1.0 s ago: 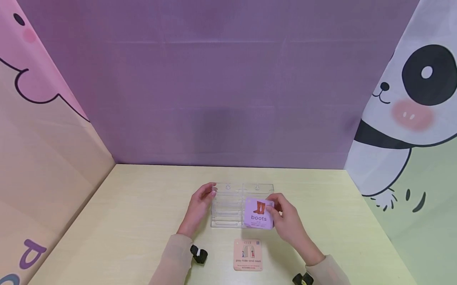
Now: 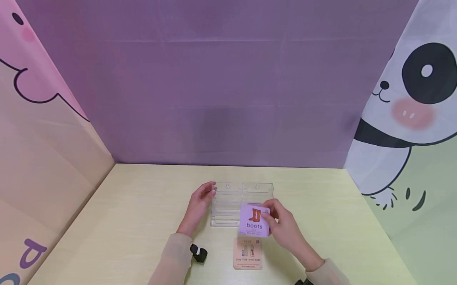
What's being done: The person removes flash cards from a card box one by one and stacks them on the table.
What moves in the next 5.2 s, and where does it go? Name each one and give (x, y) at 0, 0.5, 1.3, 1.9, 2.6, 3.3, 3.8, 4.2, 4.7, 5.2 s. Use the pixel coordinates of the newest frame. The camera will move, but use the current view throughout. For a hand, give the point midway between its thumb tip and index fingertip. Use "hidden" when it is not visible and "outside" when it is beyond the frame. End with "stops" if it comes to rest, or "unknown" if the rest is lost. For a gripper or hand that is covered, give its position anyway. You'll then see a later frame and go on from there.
purple boots flash card: (254, 221) (252, 228) (249, 241) (248, 247) (247, 251) stops
right hand: (255, 210) (252, 216) (249, 227) (246, 234) (246, 238) (249, 240) (248, 240) (248, 240) (250, 241) (253, 233)

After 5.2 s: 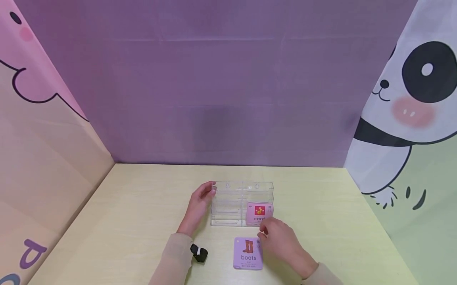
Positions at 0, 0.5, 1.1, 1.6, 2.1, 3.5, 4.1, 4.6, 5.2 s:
right hand: (253, 233) (258, 221) (263, 210) (265, 209) (261, 206) (260, 206) (260, 201) stops

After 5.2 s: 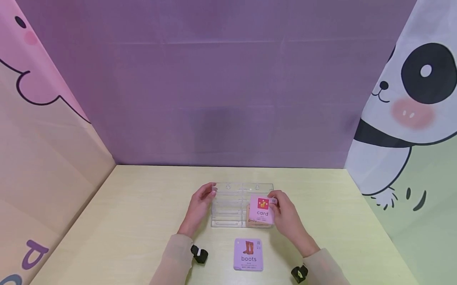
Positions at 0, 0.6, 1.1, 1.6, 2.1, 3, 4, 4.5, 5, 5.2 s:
pink flash card labeled card: (263, 210) (261, 213) (259, 217) (255, 225) (252, 230) (250, 238) (249, 245) (248, 248) (248, 250) (248, 252)
right hand: (262, 199) (260, 201) (258, 206) (254, 212) (251, 218) (249, 225) (249, 231) (247, 234) stops

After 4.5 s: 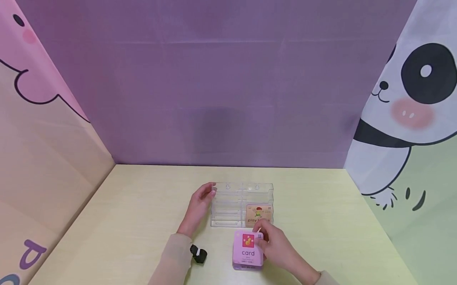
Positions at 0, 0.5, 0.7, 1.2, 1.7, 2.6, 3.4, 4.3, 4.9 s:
right hand: (247, 234) (246, 236) (246, 238) (245, 239) (246, 239) (247, 241) (249, 232) (253, 217) (256, 210)

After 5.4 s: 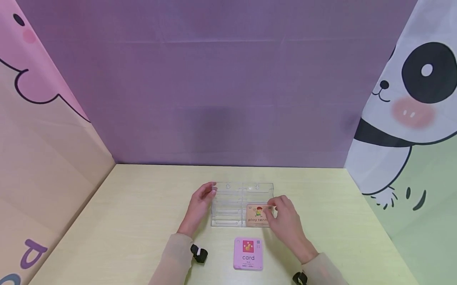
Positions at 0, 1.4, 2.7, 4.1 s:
right hand: (259, 206) (258, 206) (261, 201) (263, 197)

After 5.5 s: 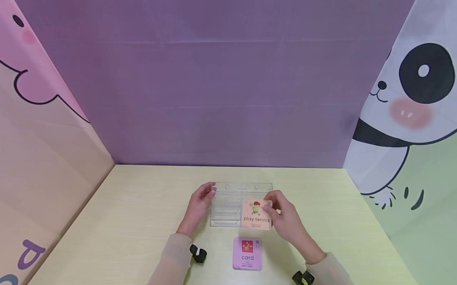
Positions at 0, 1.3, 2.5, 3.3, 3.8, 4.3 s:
orange play tennis flash card: (257, 214) (254, 225) (250, 240) (248, 247) (248, 250) (248, 252)
right hand: (257, 202) (253, 212) (249, 226) (247, 233) (246, 235) (246, 237)

